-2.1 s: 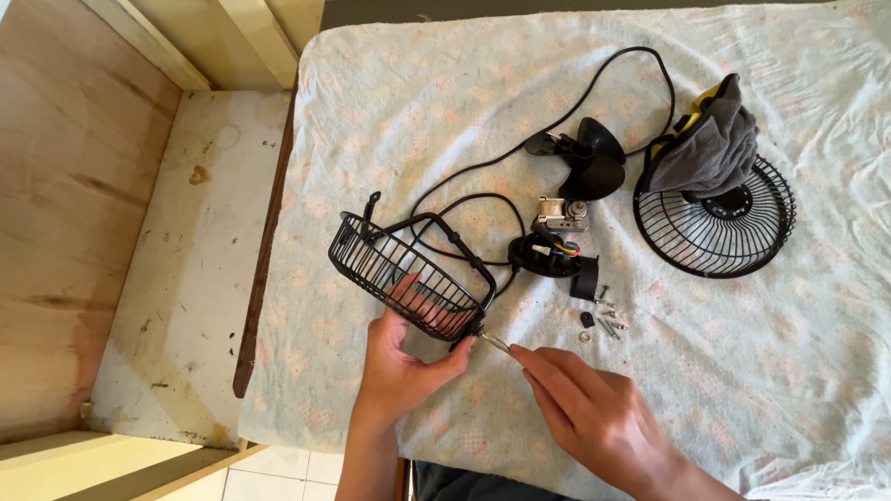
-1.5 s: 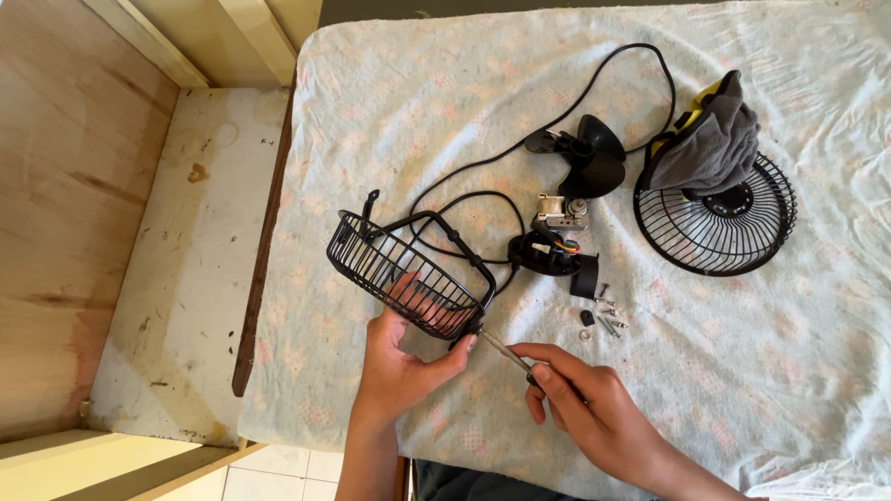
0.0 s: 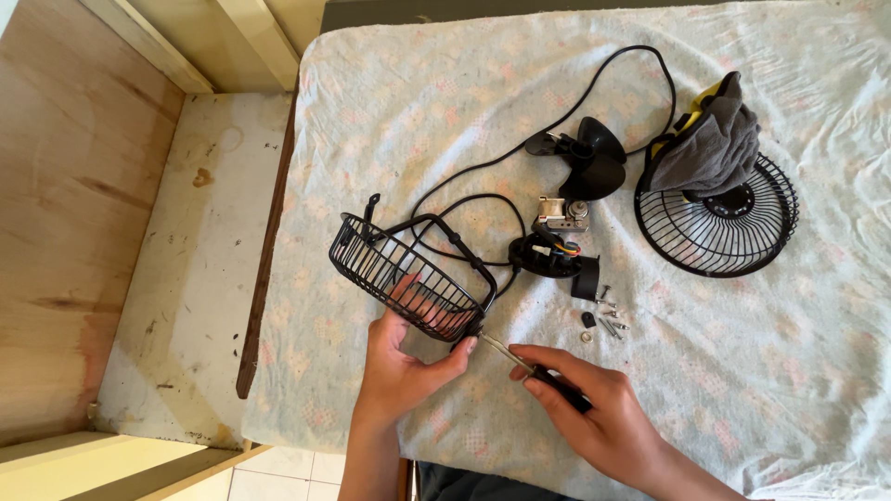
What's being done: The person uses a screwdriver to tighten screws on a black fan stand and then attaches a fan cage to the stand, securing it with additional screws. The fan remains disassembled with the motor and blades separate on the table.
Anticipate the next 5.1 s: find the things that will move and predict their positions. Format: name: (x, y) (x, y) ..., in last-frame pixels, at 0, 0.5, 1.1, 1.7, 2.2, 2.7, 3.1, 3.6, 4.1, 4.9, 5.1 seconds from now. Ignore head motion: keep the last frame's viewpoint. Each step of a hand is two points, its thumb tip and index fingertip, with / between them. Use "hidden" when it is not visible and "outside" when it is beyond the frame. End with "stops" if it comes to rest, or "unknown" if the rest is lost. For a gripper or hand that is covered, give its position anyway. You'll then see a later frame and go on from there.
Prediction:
black-handled screwdriver: (536, 372) (535, 393) (520, 361) (536, 375) (543, 386) (541, 363) (536, 343) (543, 350) stops
left hand: (470, 342)/(451, 316) (469, 345)/(435, 288) (470, 342)/(442, 297) (470, 342)/(447, 303) (470, 339)/(440, 295) (476, 332)/(436, 277) (476, 325)/(445, 286) (476, 324)/(442, 284) (477, 326)/(450, 293) stops
right hand: (533, 388)/(518, 347) (543, 367)/(500, 362) (539, 391)/(522, 353) (540, 389)/(516, 354) (552, 361)/(510, 356) (534, 381)/(531, 345) (543, 372)/(524, 331) (557, 343)/(522, 328) (536, 379)/(529, 320) (541, 359)/(525, 323) (556, 344)/(530, 334)

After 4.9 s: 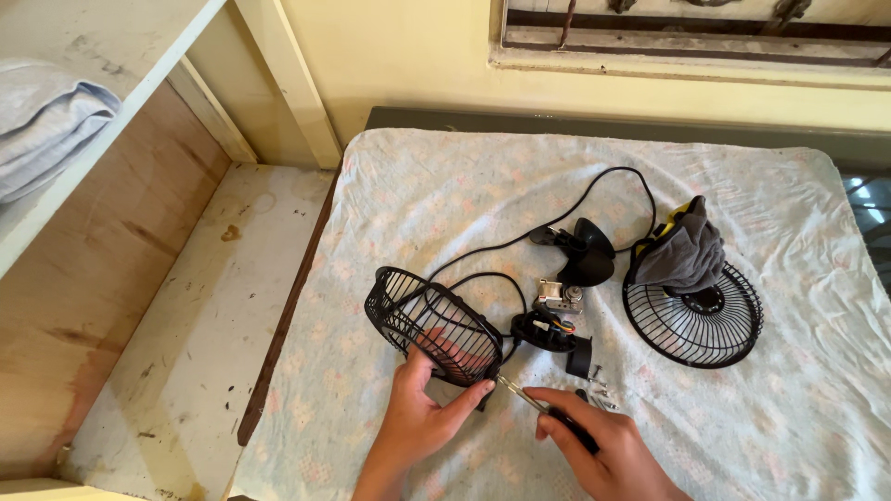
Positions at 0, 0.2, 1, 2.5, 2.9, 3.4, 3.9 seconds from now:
right hand: (543, 422)/(529, 387) (556, 410)/(532, 399) (538, 434)/(529, 385) (552, 443)/(533, 385) (588, 433)/(532, 379) (564, 418)/(528, 403) (548, 437)/(539, 390)

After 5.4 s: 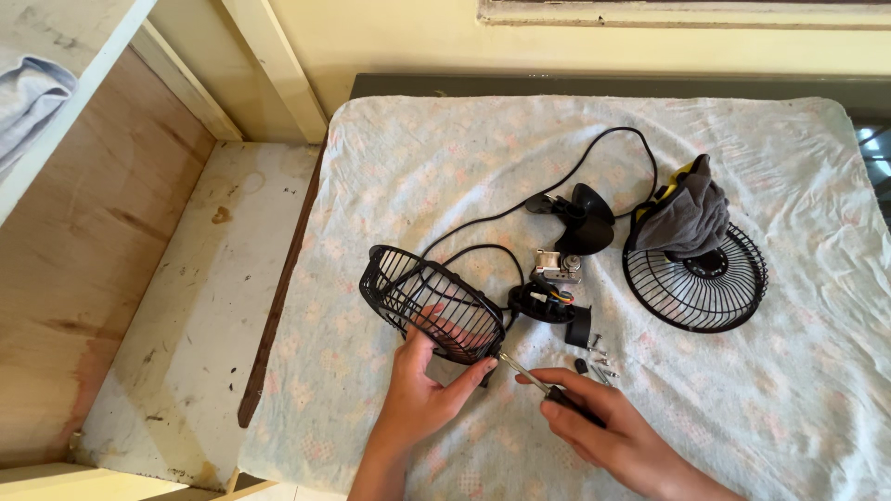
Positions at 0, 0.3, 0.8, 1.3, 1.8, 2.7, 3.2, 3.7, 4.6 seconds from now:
black-handled screwdriver: (553, 394) (546, 384) (540, 379) (553, 386) (549, 388) (553, 383) (551, 384) (558, 386) (551, 379)
right hand: (545, 408)/(526, 378) (556, 410)/(538, 364) (556, 410)/(530, 360) (556, 396)/(525, 367) (552, 393)/(521, 383) (551, 402)/(544, 368) (562, 382)/(538, 408) (541, 409)/(528, 380) (554, 403)/(554, 374)

